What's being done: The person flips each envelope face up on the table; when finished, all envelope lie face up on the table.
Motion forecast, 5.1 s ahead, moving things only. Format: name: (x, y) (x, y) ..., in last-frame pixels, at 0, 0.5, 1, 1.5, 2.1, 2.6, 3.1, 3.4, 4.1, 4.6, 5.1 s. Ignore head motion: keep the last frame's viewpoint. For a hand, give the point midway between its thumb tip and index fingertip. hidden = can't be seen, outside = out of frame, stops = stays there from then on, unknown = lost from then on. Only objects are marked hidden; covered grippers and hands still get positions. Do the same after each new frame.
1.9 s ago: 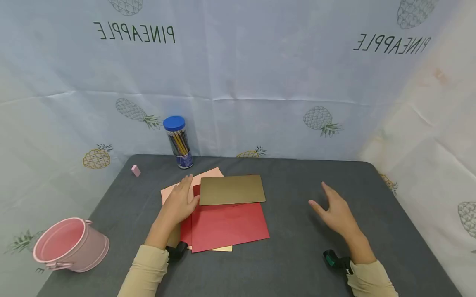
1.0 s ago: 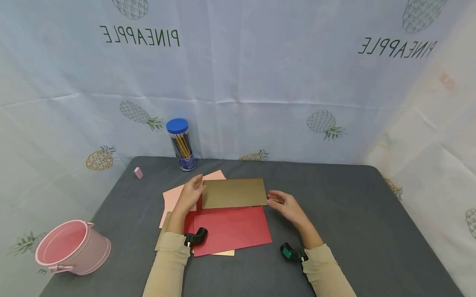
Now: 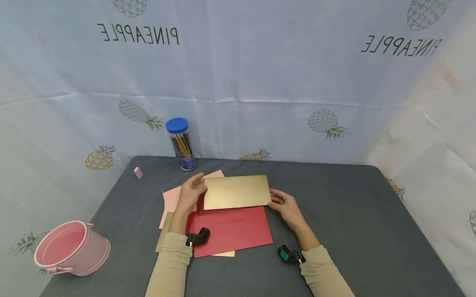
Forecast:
gold envelope: (237, 192) (239, 191) (240, 189) (256, 166) (255, 152) (264, 177) (266, 184) (281, 190) (330, 185) stops
left hand: (203, 181) (205, 182) (206, 180) (232, 169) (246, 168) (233, 176) (233, 182) (250, 186) (302, 180) stops
right hand: (270, 198) (272, 196) (274, 194) (286, 174) (249, 186) (299, 175) (300, 180) (315, 186) (358, 182) (361, 180) (366, 180)

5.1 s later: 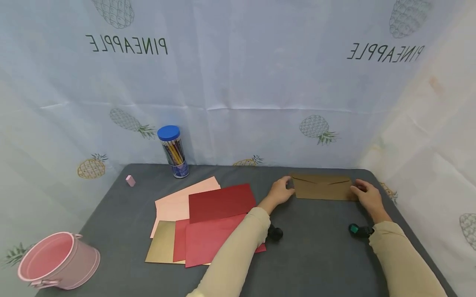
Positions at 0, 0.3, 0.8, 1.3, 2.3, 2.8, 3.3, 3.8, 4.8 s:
bright red envelope: (214, 237) (214, 237) (214, 237) (214, 237) (210, 243) (212, 241) (214, 228) (211, 189) (258, 196)
left hand: (293, 184) (281, 187) (217, 214) (180, 227) (184, 229) (185, 228) (187, 213) (242, 189) (233, 191)
right hand: (358, 184) (350, 184) (296, 222) (264, 239) (261, 236) (262, 233) (268, 219) (262, 190) (300, 184)

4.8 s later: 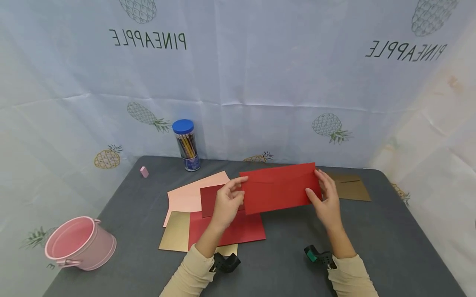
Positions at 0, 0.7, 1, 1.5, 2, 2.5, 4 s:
bright red envelope: (281, 188) (293, 203) (322, 208) (341, 198) stops
left hand: (245, 186) (261, 196) (290, 197) (310, 190) (311, 189) (312, 192) (231, 185)
right hand: (312, 182) (326, 197) (353, 204) (373, 194) (372, 194) (372, 195) (330, 194)

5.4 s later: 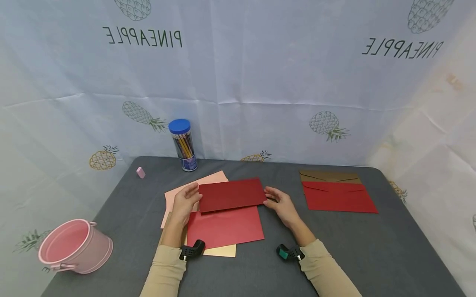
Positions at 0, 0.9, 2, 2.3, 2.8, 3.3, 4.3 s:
dark red envelope: (232, 196) (236, 194) (235, 193) (236, 191) (245, 168) (250, 158) (261, 181)
left hand: (197, 191) (200, 190) (201, 190) (202, 189) (225, 173) (244, 173) (226, 178)
right hand: (265, 196) (268, 193) (268, 194) (270, 192) (275, 176) (251, 187) (299, 175)

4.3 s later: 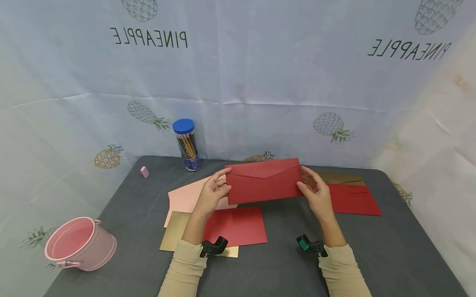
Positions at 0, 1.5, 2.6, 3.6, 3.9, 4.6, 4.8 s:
dark red envelope: (264, 181) (344, 216) (346, 211) stops
left hand: (230, 178) (309, 210) (316, 206) (315, 207) (307, 207) (217, 212) (201, 211)
right hand: (302, 177) (375, 215) (379, 204) (380, 204) (387, 203) (333, 213) (308, 218)

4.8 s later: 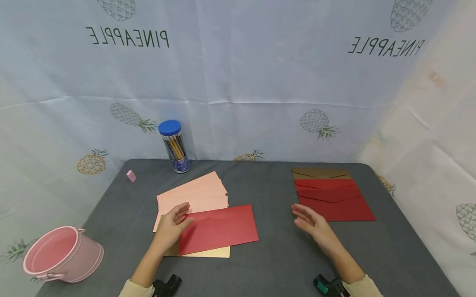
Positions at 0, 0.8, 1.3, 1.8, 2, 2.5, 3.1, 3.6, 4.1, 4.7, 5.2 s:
bright red envelope: (219, 229) (219, 229) (221, 225) (224, 223) (225, 222) (241, 192) (244, 171) (266, 182) (265, 183) (266, 191) (275, 196)
left hand: (190, 213) (182, 216) (183, 217) (186, 216) (186, 215) (202, 193) (260, 192) (243, 185) (231, 181) (231, 186) (240, 193)
right hand: (296, 214) (254, 221) (256, 218) (259, 214) (259, 213) (278, 195) (260, 194) (251, 202) (302, 178) (299, 184) (307, 188)

